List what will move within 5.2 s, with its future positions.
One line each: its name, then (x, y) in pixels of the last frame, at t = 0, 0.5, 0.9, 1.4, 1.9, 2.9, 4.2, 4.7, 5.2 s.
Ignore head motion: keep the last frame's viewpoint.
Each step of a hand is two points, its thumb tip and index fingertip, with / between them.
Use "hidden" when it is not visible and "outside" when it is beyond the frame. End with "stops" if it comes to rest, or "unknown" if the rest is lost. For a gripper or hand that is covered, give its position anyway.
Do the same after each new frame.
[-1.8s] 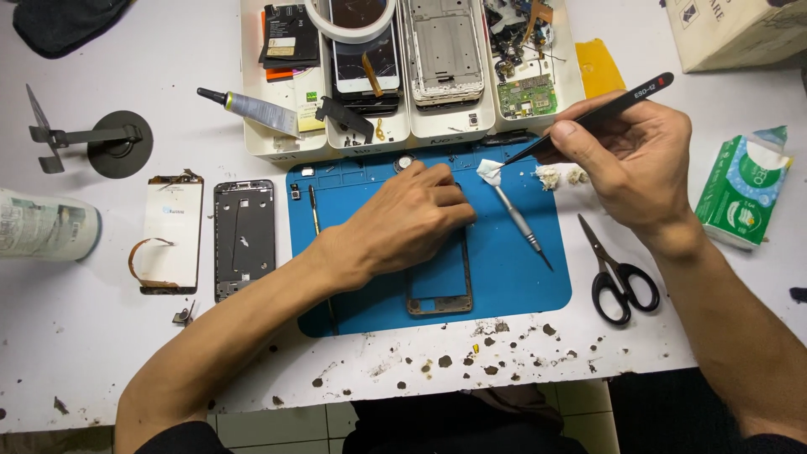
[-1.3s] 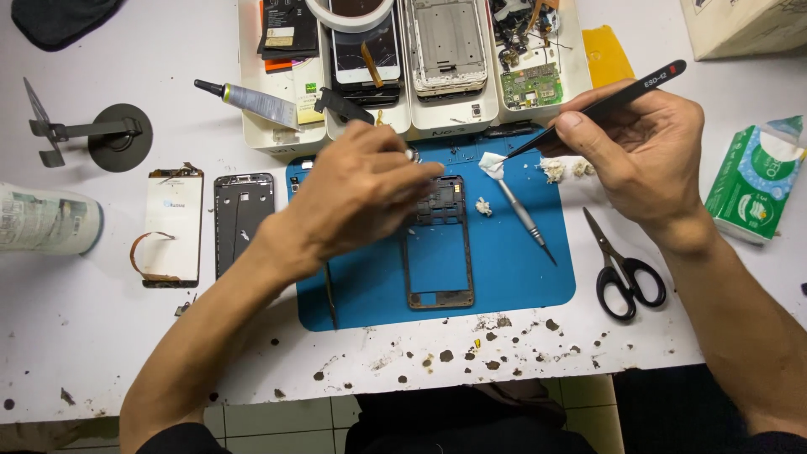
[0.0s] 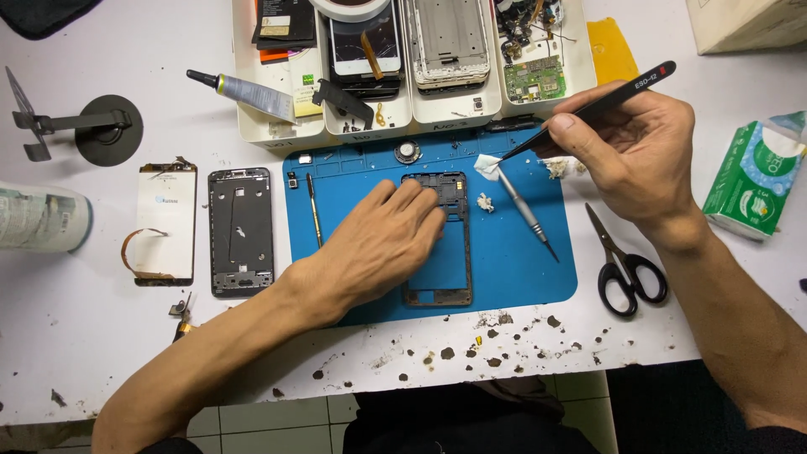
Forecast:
black phone midframe: (436, 240) (436, 240) (458, 238) (458, 236) (432, 224) (429, 220) (429, 212) stops
black tweezers: (589, 110) (594, 107) (566, 128) (567, 123) (503, 247) (444, 292) (458, 257) (467, 248) (470, 243)
small folded piece of white tissue: (487, 165) (490, 163) (473, 189) (475, 184) (422, 234) (395, 239) (393, 237) (397, 240) (399, 240)
left hand: (434, 225)/(423, 226) (391, 193)/(448, 180) (377, 210)/(450, 182) (397, 245)/(442, 175) (383, 249)/(399, 183) (390, 240)/(396, 195) (378, 253)/(389, 175) stops
right hand: (554, 119)/(553, 111) (561, 118)/(558, 108) (536, 144)/(534, 133) (538, 137)/(534, 130) (475, 254)/(465, 246) (440, 291)/(424, 283) (452, 262)/(428, 253) (447, 259)/(433, 249) (449, 256)/(436, 247)

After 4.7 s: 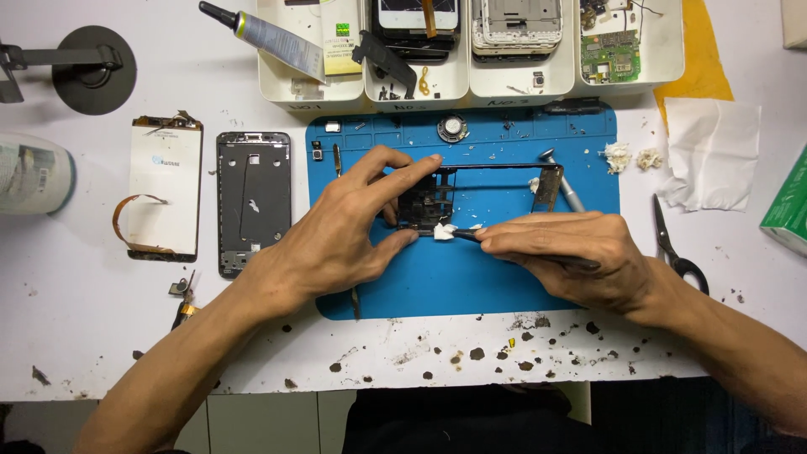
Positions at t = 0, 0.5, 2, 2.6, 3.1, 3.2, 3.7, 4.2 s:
black tweezers: (523, 248) (527, 242) (530, 246) (515, 245) (507, 249) (515, 249) (510, 250) (499, 252)
small folded piece of white tissue: (443, 232) (443, 232) (444, 234) (431, 231) (424, 232) (431, 233) (426, 233) (418, 231)
right hand: (498, 258)/(485, 246) (499, 255)/(487, 244) (508, 257)/(492, 245) (498, 260)/(481, 243) (497, 262)/(475, 244) (502, 264)/(482, 243) (500, 257)/(475, 246) (494, 259)/(465, 247)

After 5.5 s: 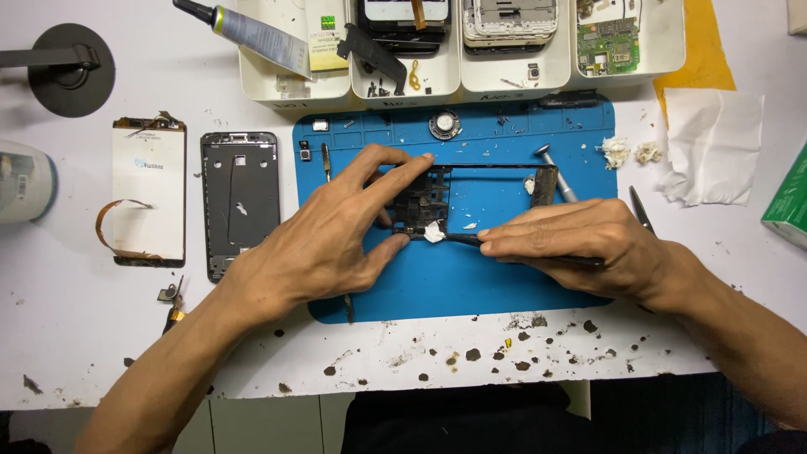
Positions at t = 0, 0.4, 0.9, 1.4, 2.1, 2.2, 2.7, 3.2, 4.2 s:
black tweezers: (523, 250) (525, 247) (539, 248) (542, 254) (561, 237) (561, 241) (543, 246) (533, 264) (539, 274)
small folded piece of white tissue: (434, 232) (432, 231) (453, 235) (453, 242) (451, 241) (451, 240) (448, 239) (445, 221) (446, 237)
left hand: (401, 240)/(429, 156) (404, 241)/(429, 159) (398, 234)/(453, 194) (377, 232)/(457, 224) (396, 229)/(446, 214) (399, 230)/(445, 215) (402, 232)/(443, 215) (399, 232)/(442, 208) (390, 232)/(439, 238)
right hand: (519, 247)/(489, 249) (516, 254)/(494, 247) (520, 258)/(500, 245) (517, 262)/(497, 249) (532, 255)/(523, 234) (537, 270)/(522, 241) (523, 270)/(500, 241) (531, 279)/(499, 257) (521, 282)/(497, 259)

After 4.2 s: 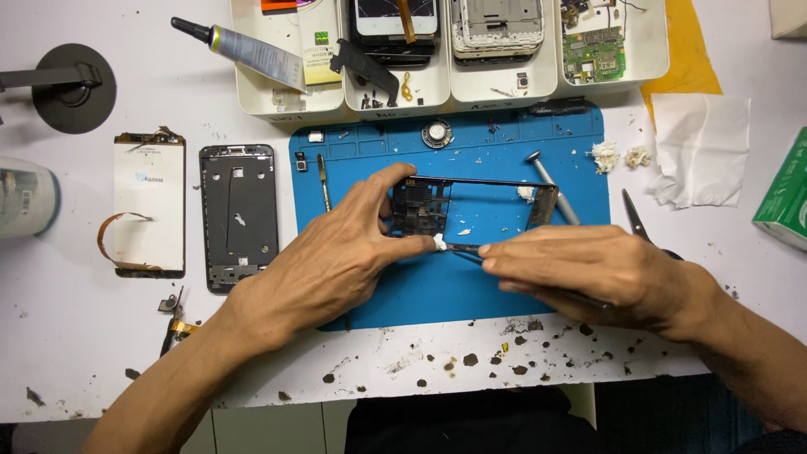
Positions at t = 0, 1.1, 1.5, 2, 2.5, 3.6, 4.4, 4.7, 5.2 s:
black tweezers: (530, 277) (528, 255) (524, 252) (517, 250) (494, 255) (491, 254) (533, 253) (532, 251) (538, 238)
small folded piece of white tissue: (439, 242) (440, 247) (439, 244) (432, 244) (412, 241) (411, 244) (449, 244) stops
left hand: (384, 239)/(433, 243) (401, 247)/(423, 182) (401, 248)/(421, 171) (401, 248)/(421, 173) (401, 249)/(420, 173) (394, 251)/(422, 174) (396, 252)/(423, 174) (371, 240)/(447, 228) (387, 260)/(445, 243)
right hand: (513, 286)/(489, 263) (500, 264)/(484, 252) (500, 262)/(484, 250) (496, 262)/(479, 247) (479, 261)/(460, 250) (474, 264)/(457, 248) (515, 268)/(495, 249) (508, 270)/(489, 247) (518, 255)/(501, 230)

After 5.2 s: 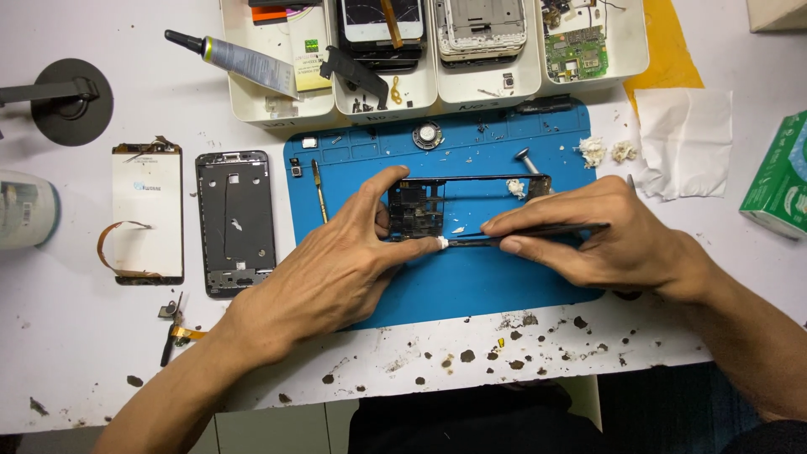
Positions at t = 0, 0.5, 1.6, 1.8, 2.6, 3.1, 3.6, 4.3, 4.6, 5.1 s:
black tweezers: (527, 232) (526, 235) (533, 250) (529, 246) (544, 232) (549, 228) (540, 243) (533, 252) (545, 248) (546, 242)
small folded piece of white tissue: (443, 243) (441, 242) (452, 242) (450, 242) (458, 233) (460, 236) (456, 242) (451, 241) (461, 242) (463, 241)
left hand: (382, 259)/(438, 241) (385, 259)/(438, 239) (404, 251)/(419, 176) (404, 250)/(419, 177) (404, 250)/(418, 174) (408, 247)/(408, 165) (406, 250)/(412, 179) stops
right hand: (508, 250)/(491, 226) (503, 251)/(487, 227) (508, 264)/(491, 247) (508, 258)/(490, 244) (524, 255)/(501, 224) (528, 243)/(504, 221) (525, 266)/(506, 238) (516, 269)/(498, 243) (526, 267)/(509, 240) (524, 265)/(507, 234)

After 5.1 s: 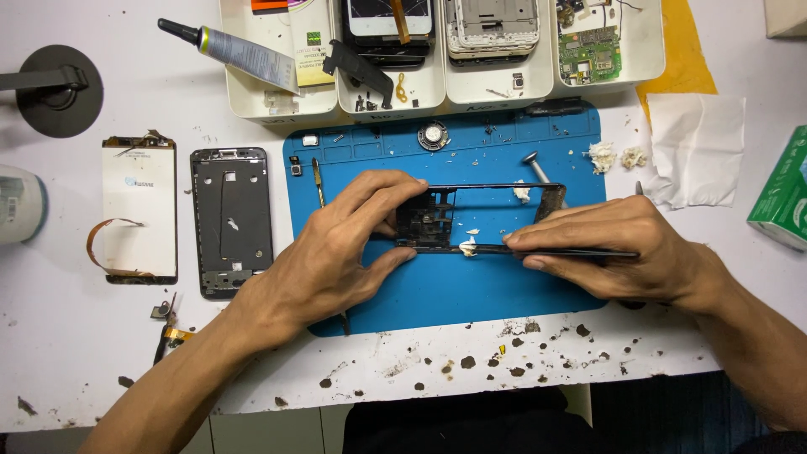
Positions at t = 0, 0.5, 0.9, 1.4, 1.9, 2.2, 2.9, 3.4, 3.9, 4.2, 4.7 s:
black tweezers: (554, 251) (541, 253) (545, 253) (545, 254) (545, 259) (542, 256) (537, 253) (535, 256) (537, 253) (536, 248) (527, 255)
right hand: (529, 273)/(514, 242) (514, 268)/(503, 243) (516, 267)/(505, 245) (518, 269)/(505, 244) (524, 279)/(507, 249) (525, 274)/(505, 247) (517, 271)/(505, 244) (527, 269)/(513, 244) (572, 240)/(523, 242) (565, 235)/(521, 241) (514, 261)/(502, 246)

